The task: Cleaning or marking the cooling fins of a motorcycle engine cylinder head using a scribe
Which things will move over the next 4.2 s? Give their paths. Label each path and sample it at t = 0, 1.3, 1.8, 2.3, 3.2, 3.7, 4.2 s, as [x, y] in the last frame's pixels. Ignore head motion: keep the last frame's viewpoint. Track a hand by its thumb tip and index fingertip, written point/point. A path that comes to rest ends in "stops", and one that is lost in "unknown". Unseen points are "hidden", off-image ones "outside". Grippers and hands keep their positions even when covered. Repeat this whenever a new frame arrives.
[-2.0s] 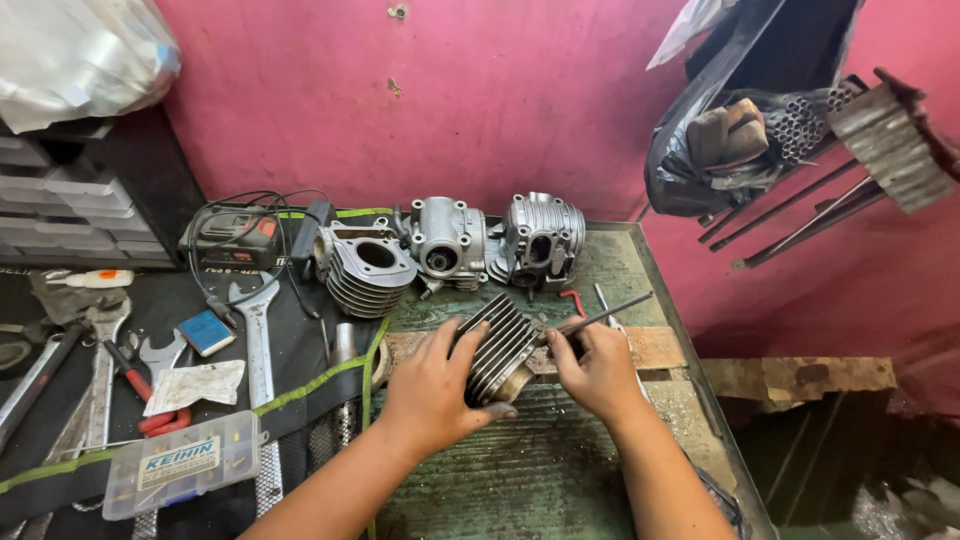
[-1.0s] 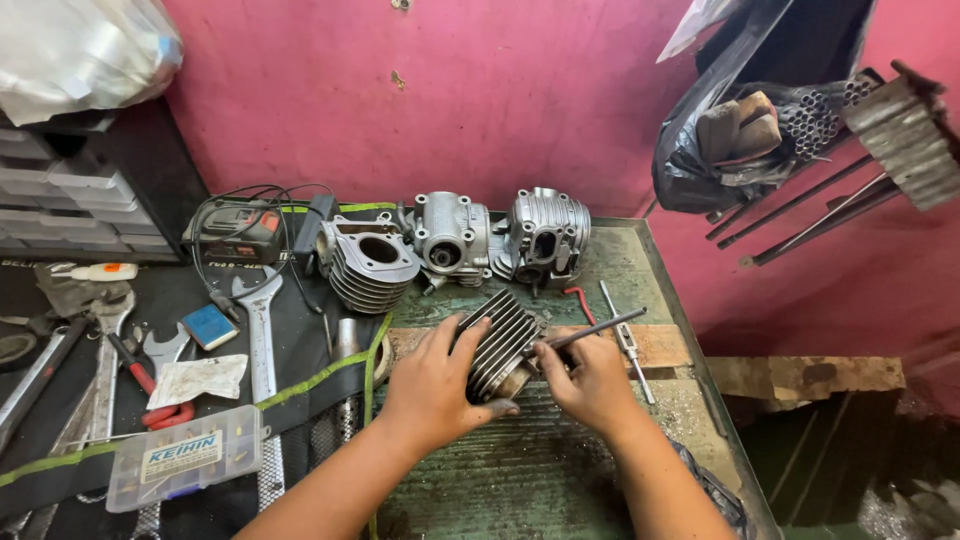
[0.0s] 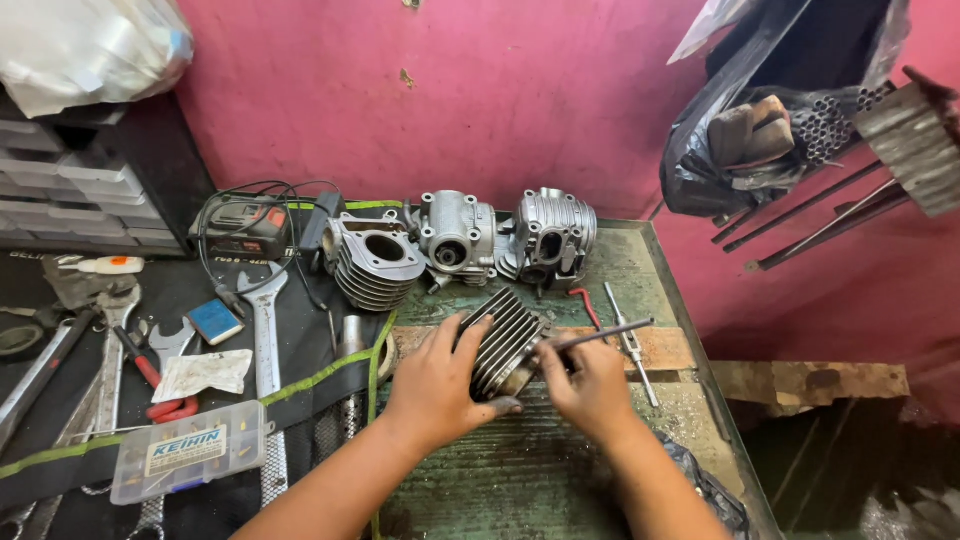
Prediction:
thin metal scribe: [597, 336] [583, 357] [592, 345] [599, 343] [602, 333] [598, 330] [618, 325]
right hand: [540, 351]/[539, 347] [526, 369]/[523, 374] [536, 359]/[532, 361] [544, 351]/[544, 353] [551, 344]/[549, 343] [550, 350]/[552, 350] [560, 334]/[555, 335]

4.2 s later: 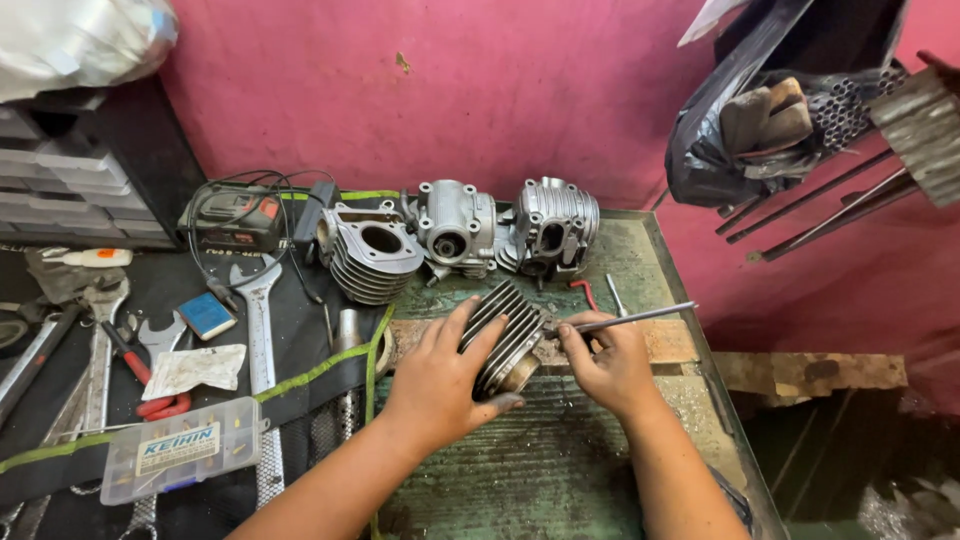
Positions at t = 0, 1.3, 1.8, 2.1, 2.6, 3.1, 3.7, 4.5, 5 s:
thin metal scribe: [621, 320] [619, 356] [615, 358] [616, 357] [613, 368] [610, 363] [606, 373] [608, 361] [617, 352]
right hand: [562, 328]/[556, 330] [555, 343]/[549, 343] [551, 348]/[546, 347] [551, 347]/[549, 348] [546, 353]/[537, 351] [549, 347]/[542, 346] [537, 357]/[530, 356] [544, 344]/[540, 343] [542, 343]/[541, 343]

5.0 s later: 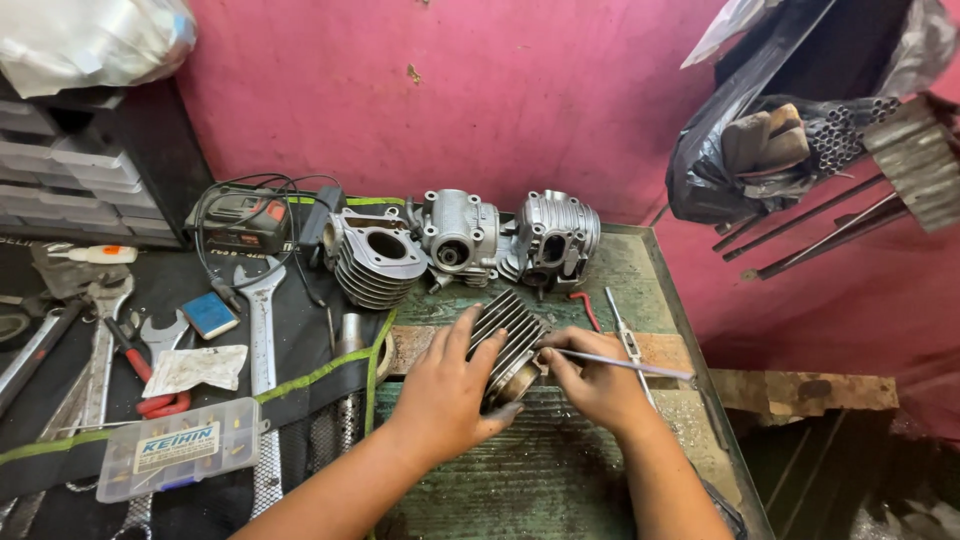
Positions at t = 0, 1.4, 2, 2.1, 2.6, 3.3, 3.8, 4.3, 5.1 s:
left hand: [514, 411]/[500, 332] [514, 410]/[499, 333] [516, 411]/[500, 334] [514, 412]/[500, 334] [515, 408]/[500, 333] [514, 409]/[498, 333] [520, 409]/[498, 330] [519, 392]/[459, 314] [509, 402]/[478, 322]
right hand: [543, 351]/[543, 352] [537, 357]/[555, 371] [541, 353]/[556, 367] [536, 363]/[549, 372] [554, 338]/[564, 353] [551, 338]/[556, 348] [549, 341]/[555, 338] [555, 335]/[560, 326] [573, 326]/[572, 319]

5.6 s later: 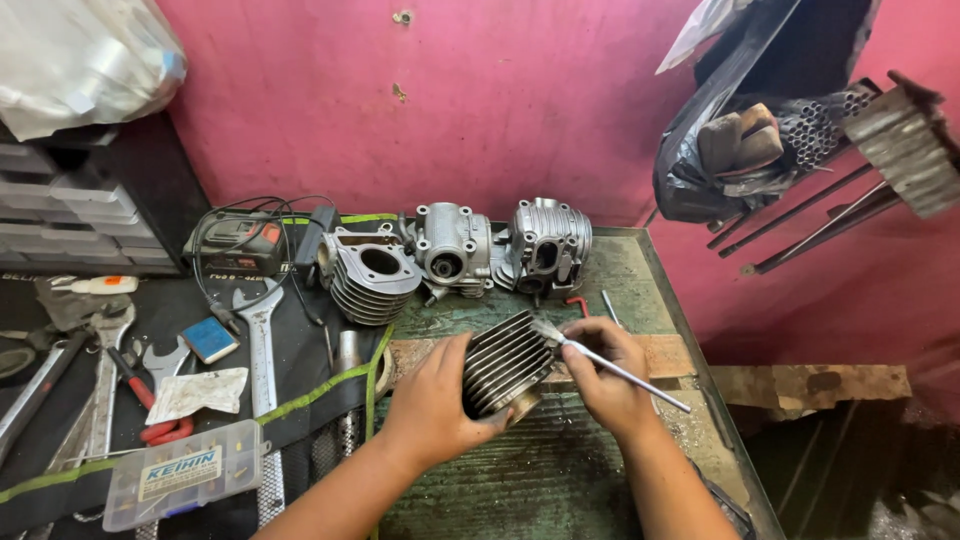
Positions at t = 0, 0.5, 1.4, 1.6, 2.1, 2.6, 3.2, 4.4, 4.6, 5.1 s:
dark finned engine cylinder: [506, 366] [508, 374] [517, 380] [515, 379] [518, 382] [517, 381] [506, 368] stops
thin metal scribe: [617, 370] [581, 376] [614, 357] [597, 373] [613, 357] [619, 345] [635, 336] [606, 328] [611, 334] [615, 336]
left hand: [516, 411]/[472, 334] [529, 433]/[482, 349] [531, 432]/[492, 349] [535, 431]/[495, 349] [531, 435]/[495, 350] [524, 434]/[496, 348] [515, 417]/[475, 332] [512, 409]/[472, 330] [511, 411]/[475, 328] [503, 404]/[488, 332]
right hand: [564, 346]/[564, 338] [532, 372]/[531, 366] [565, 352]/[561, 355] [544, 374]/[539, 371] [560, 355]/[552, 355] [567, 343]/[559, 340] [583, 335]/[581, 329] [563, 329]/[557, 327] [564, 335]/[558, 336] [567, 343]/[559, 346]

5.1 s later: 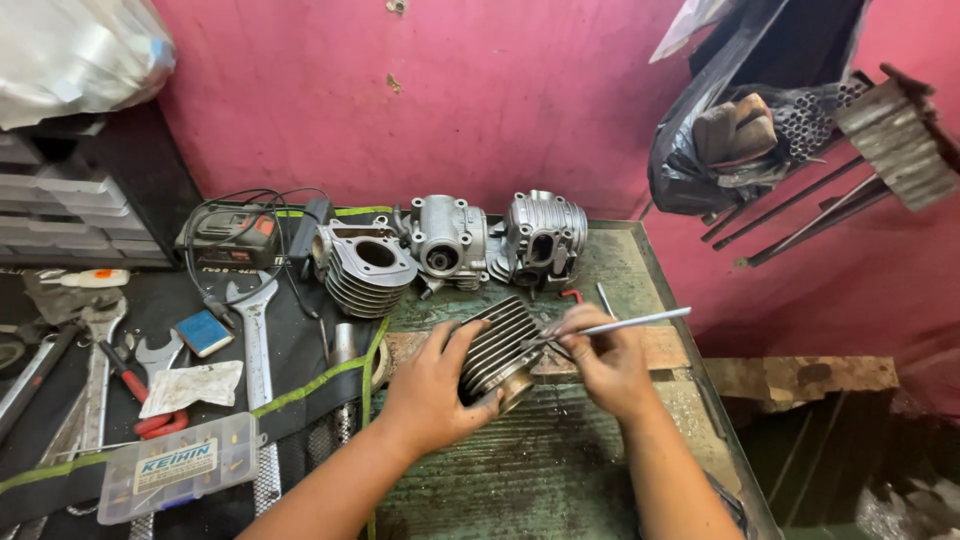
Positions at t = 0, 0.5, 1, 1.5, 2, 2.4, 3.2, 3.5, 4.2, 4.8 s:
thin metal scribe: [610, 327] [607, 323] [613, 319] [608, 326] [608, 347] [619, 335] [592, 346] [610, 334] [601, 337] [602, 339]
left hand: [499, 395]/[484, 324] [498, 395]/[483, 325] [502, 393]/[484, 326] [499, 394]/[484, 326] [511, 408]/[479, 321] [504, 403]/[473, 318] stops
right hand: [563, 335]/[555, 338] [563, 329]/[558, 331] [568, 322]/[564, 324] [562, 326]/[557, 327] [551, 346]/[544, 336] [566, 330]/[560, 332] [547, 354]/[540, 351] [561, 342]/[556, 341] [554, 344]/[551, 343] [554, 347]/[551, 340]

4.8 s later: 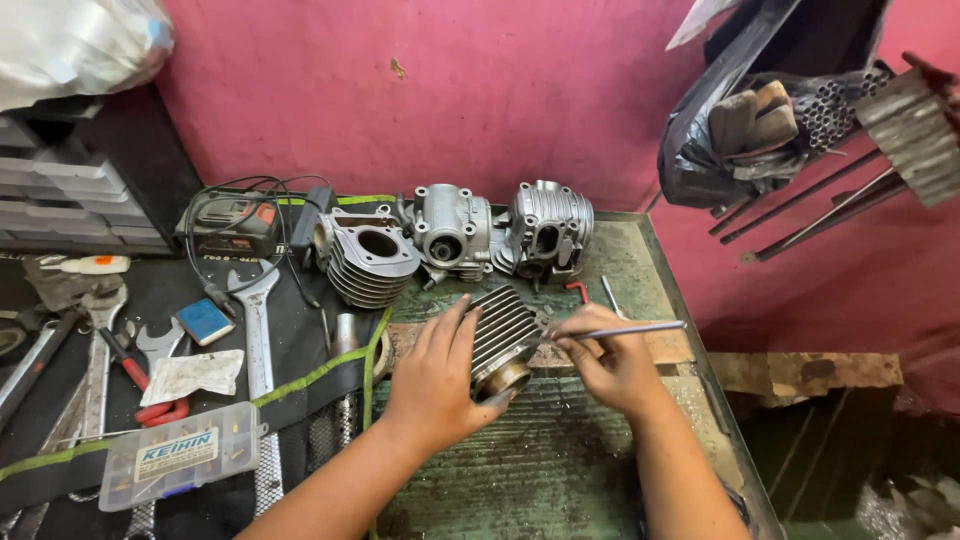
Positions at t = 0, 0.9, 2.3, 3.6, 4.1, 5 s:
thin metal scribe: [607, 333] [600, 341] [587, 355] [583, 370] [585, 363] [603, 333]
right hand: [558, 340]/[555, 333] [556, 341]/[555, 344] [535, 357]/[532, 354] [527, 363]/[522, 364] [528, 360]/[527, 364] [552, 333]/[549, 337]

